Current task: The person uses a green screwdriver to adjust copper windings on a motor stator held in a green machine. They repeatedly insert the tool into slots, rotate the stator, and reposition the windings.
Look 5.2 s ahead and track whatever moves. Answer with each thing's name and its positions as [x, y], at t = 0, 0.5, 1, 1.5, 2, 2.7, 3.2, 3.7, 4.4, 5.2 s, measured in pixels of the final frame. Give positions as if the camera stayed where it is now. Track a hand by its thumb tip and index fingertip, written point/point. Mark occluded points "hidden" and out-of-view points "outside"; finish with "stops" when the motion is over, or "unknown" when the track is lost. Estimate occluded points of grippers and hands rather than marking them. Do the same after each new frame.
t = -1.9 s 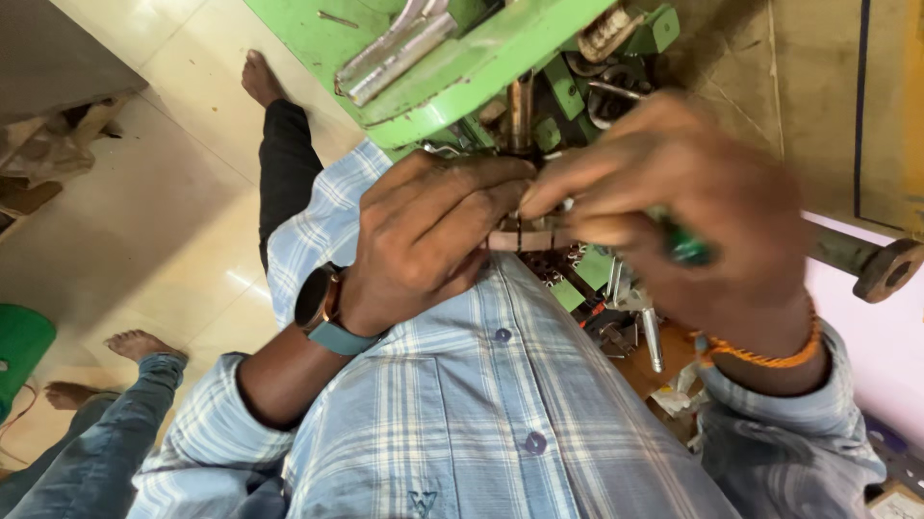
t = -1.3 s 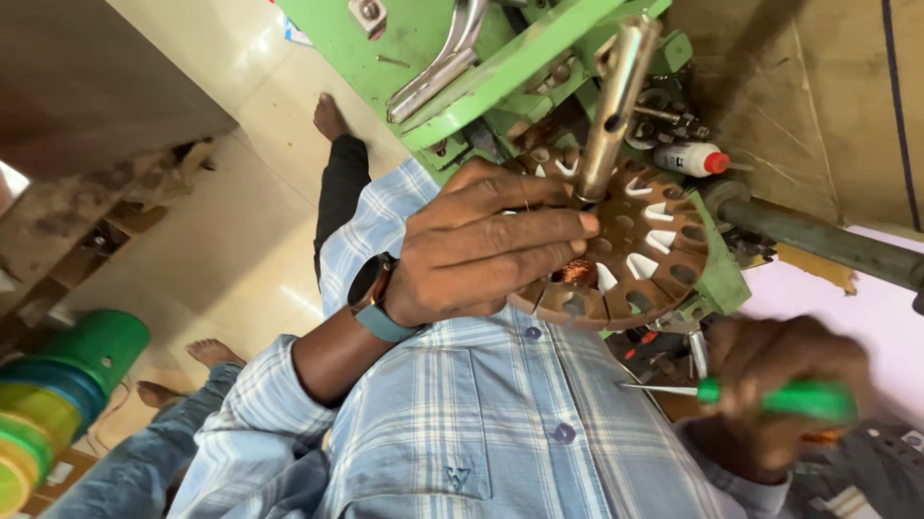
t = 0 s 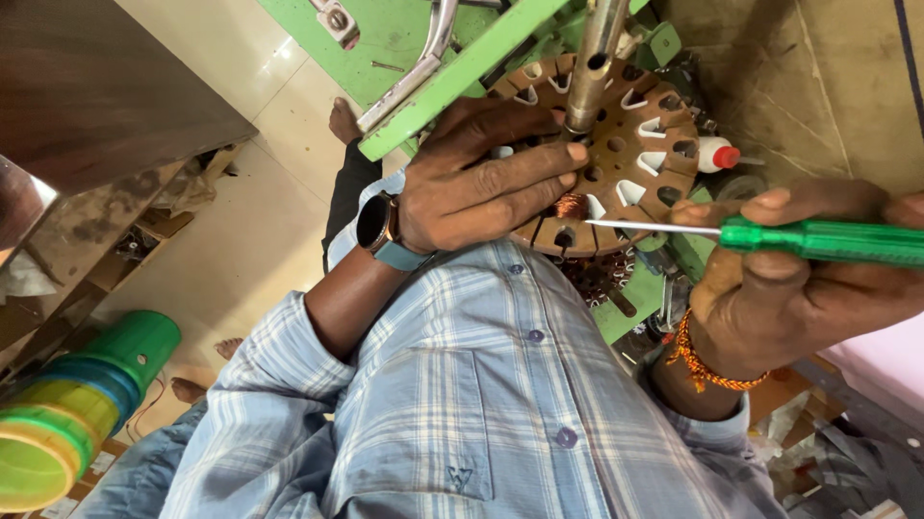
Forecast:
green-handled screwdriver: [772, 238] [773, 244] [791, 253] [761, 224] [683, 291] [830, 163] [802, 264] [759, 270] [805, 277] [762, 281]
round slotted motor stator with shaft and copper winding: [580, 156] [584, 150] [574, 137] [556, 118] [545, 112] [556, 113] [577, 146] [587, 159] [591, 159] [595, 168]
left hand: [554, 190]/[568, 173] [555, 183]/[567, 174] [542, 174]/[560, 159] [524, 161]/[539, 141] [517, 158]/[532, 132] [525, 156]/[541, 137] [544, 179]/[563, 168] [565, 194]/[579, 187] [559, 191]/[583, 182] [562, 203]/[583, 193]
right hand: [776, 250]/[877, 195] [775, 256]/[906, 217] [797, 244]/[919, 228] [751, 236]/[902, 194] [754, 295]/[719, 209] [912, 171]/[834, 143] [832, 291]/[879, 239] [818, 272]/[755, 245] [803, 308]/[817, 240] [754, 298]/[766, 243]

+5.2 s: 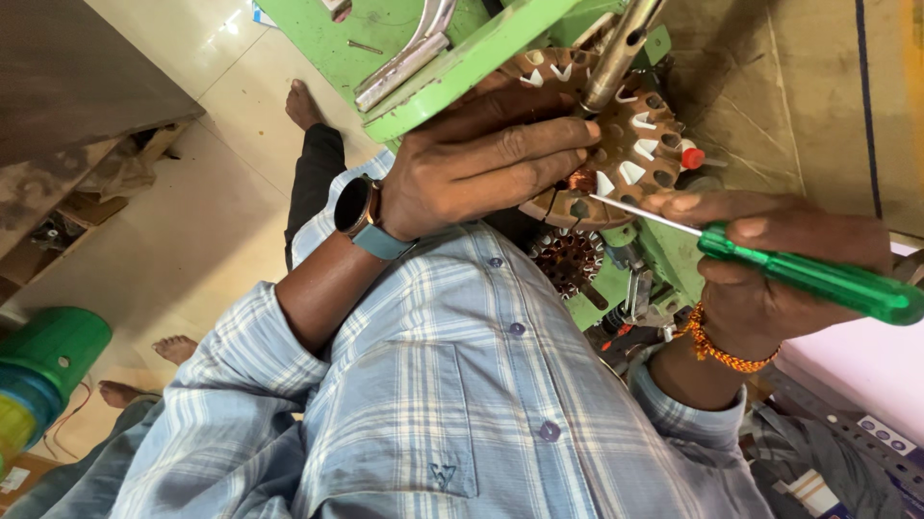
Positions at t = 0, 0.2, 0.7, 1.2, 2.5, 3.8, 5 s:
green-handled screwdriver: [744, 252] [739, 255] [697, 287] [745, 268] [667, 188] [881, 240] [780, 115]
round slotted motor stator with shaft and copper winding: [585, 134] [587, 137] [593, 144] [596, 146] [584, 124] [585, 112] [589, 120]
left hand: [548, 172]/[572, 160] [550, 173]/[574, 160] [562, 186]/[581, 167] [565, 176]/[584, 168] [544, 160]/[576, 124] [566, 157]/[581, 98] [562, 186]/[564, 85]
right hand: [735, 269]/[749, 214] [728, 262]/[745, 219] [674, 295]/[694, 276] [733, 279]/[740, 250] [624, 164]/[634, 124] outside/[867, 232] [694, 153]/[686, 101]

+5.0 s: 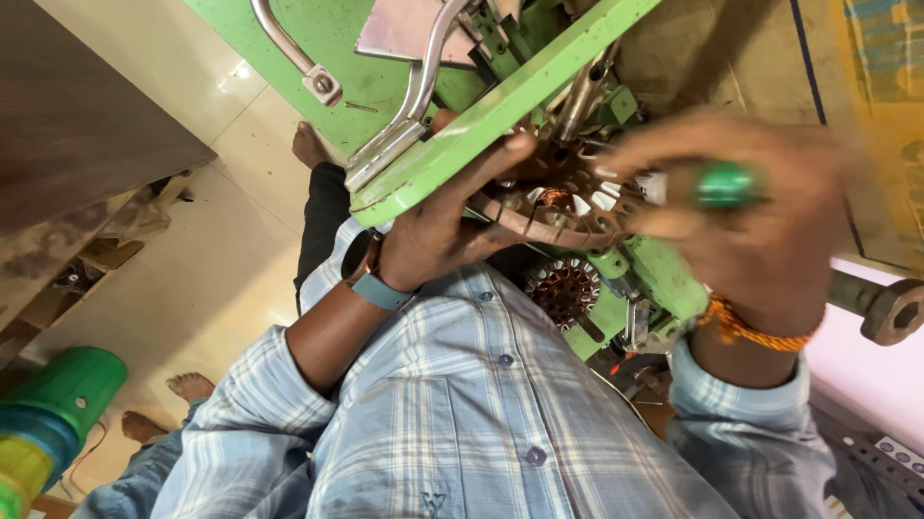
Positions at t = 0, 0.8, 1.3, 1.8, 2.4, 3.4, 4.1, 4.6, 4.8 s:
green-handled screwdriver: [722, 186] [724, 167] [627, 238] [918, 227] [733, 234] [708, 239] [741, 276] [752, 253] [745, 250]
round slotted motor stator with shaft and copper winding: [556, 179] [563, 180] [555, 181] [574, 184] [563, 187] [559, 195] [570, 190] [577, 193] [579, 194]
left hand: [536, 237]/[528, 149] [543, 238]/[533, 157] [549, 226]/[555, 172] [551, 243]/[556, 186] [531, 243]/[539, 195] [532, 247]/[541, 202] [536, 243]/[550, 201] [553, 221]/[550, 198] [553, 211]/[552, 202]
right hand: [646, 219]/[638, 169] [656, 155]/[657, 164] [560, 204]/[577, 198] [831, 228]/[845, 199] [698, 241]/[715, 196] [672, 253]/[693, 212] [687, 282]/[716, 245] [706, 257]/[736, 216] [718, 257]/[744, 221]

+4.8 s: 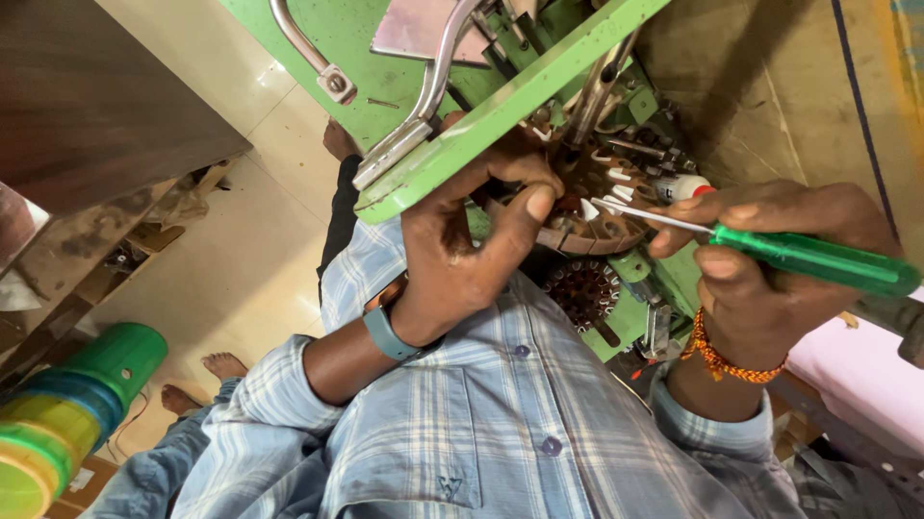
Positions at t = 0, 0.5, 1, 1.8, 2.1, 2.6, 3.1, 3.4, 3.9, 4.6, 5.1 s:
green-handled screwdriver: [744, 242] [692, 242] [663, 217] [682, 240] [685, 298] [659, 331] [646, 368] [625, 359] [620, 370] [650, 359] [633, 378]
round slotted motor stator with shaft and copper winding: [569, 179] [568, 193] [570, 202] [561, 221] [570, 236] [574, 236] [569, 246] [566, 243] [563, 246] [552, 254] [551, 254]
left hand: [541, 195]/[543, 187] [545, 189]/[548, 190] [576, 283]/[567, 187] [554, 194]/[536, 195] [585, 177]/[554, 177] [576, 176]/[550, 189] [571, 185]/[551, 197] [568, 183]/[546, 199] [562, 185]/[548, 198] [562, 191]/[551, 196] [558, 198]/[549, 195]
right hand: [714, 249]/[745, 212] [667, 248]/[680, 212] [689, 226]/[661, 208] [715, 250]/[681, 231] [702, 319]/[694, 276] [656, 355]/[681, 308] [629, 378]/[665, 342] [606, 371]/[643, 339] [600, 379]/[639, 353] [631, 375]/[672, 338] [614, 391]/[657, 362]

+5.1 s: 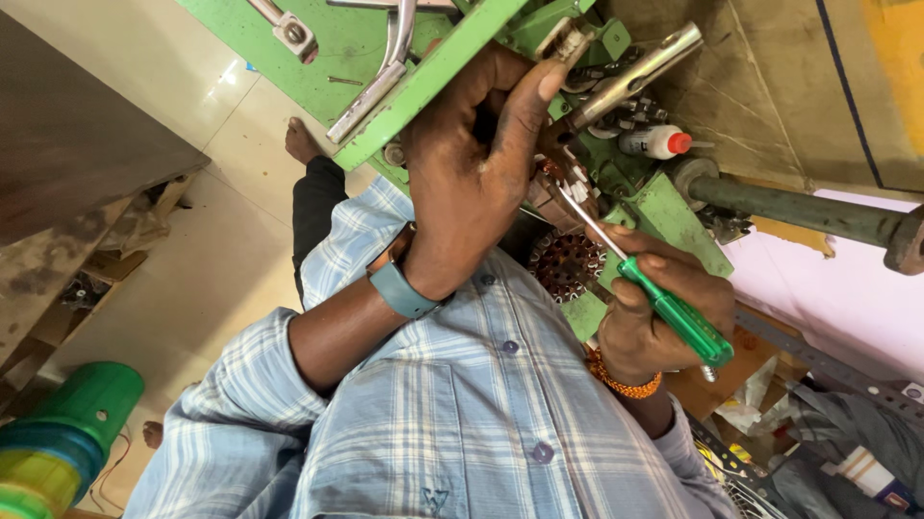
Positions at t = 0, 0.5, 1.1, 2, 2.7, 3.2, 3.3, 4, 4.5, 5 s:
green-handled screwdriver: [640, 277] [657, 274] [679, 232] [697, 206] [649, 175] [736, 137] [787, 144] [632, 129] [646, 133] [626, 149]
left hand: [550, 79]/[538, 87] [550, 78]/[534, 92] [545, 82]/[533, 103] [520, 73]/[537, 41] [507, 55]/[540, 41] [503, 51]/[540, 39] [503, 52]/[540, 40] [499, 72]/[484, 18] [499, 68]/[492, 24] [498, 77]/[491, 39]
right hand: [623, 290]/[660, 259] [635, 282]/[668, 246] [667, 235]/[669, 215] [701, 222]/[693, 188] [674, 176]/[646, 169] [772, 128]/[710, 132] [830, 143]/[762, 134] [551, 131]/[545, 115] [565, 135]/[568, 134] [544, 156]/[559, 141]

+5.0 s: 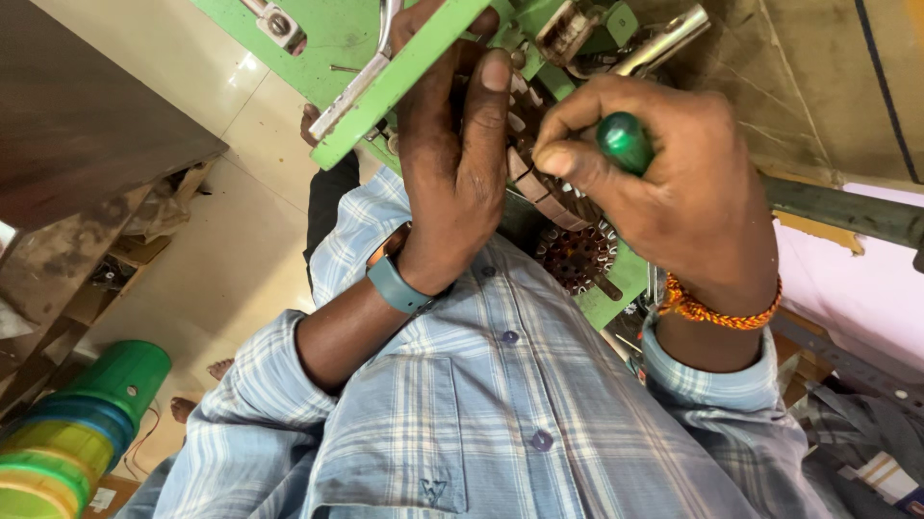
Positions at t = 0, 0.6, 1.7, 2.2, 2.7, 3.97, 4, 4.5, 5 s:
green-handled screwdriver: [625, 147] [641, 140] [650, 133] [612, 146] [627, 160] [748, 202] [736, 224] [584, 250] [634, 184]
round slotted motor stator with shaft and copper winding: [534, 144] [540, 146] [536, 151] [535, 150] [542, 158] [558, 159] [557, 159] [565, 139] [553, 148]
left hand: [494, 71]/[487, 31] [492, 78]/[482, 33] [498, 78]/[520, 65] [500, 76]/[519, 63] [504, 88]/[518, 73] [501, 99]/[524, 83] [502, 100]/[526, 85] [516, 143]/[515, 118] [517, 128]/[530, 110]
right hand: [538, 154]/[557, 137] [553, 146]/[571, 135] [559, 171]/[563, 128] [537, 166]/[553, 151] [555, 181]/[553, 148] [695, 207]/[681, 180] [708, 215]/[683, 180] [552, 296]/[561, 238] [634, 196]/[629, 166]

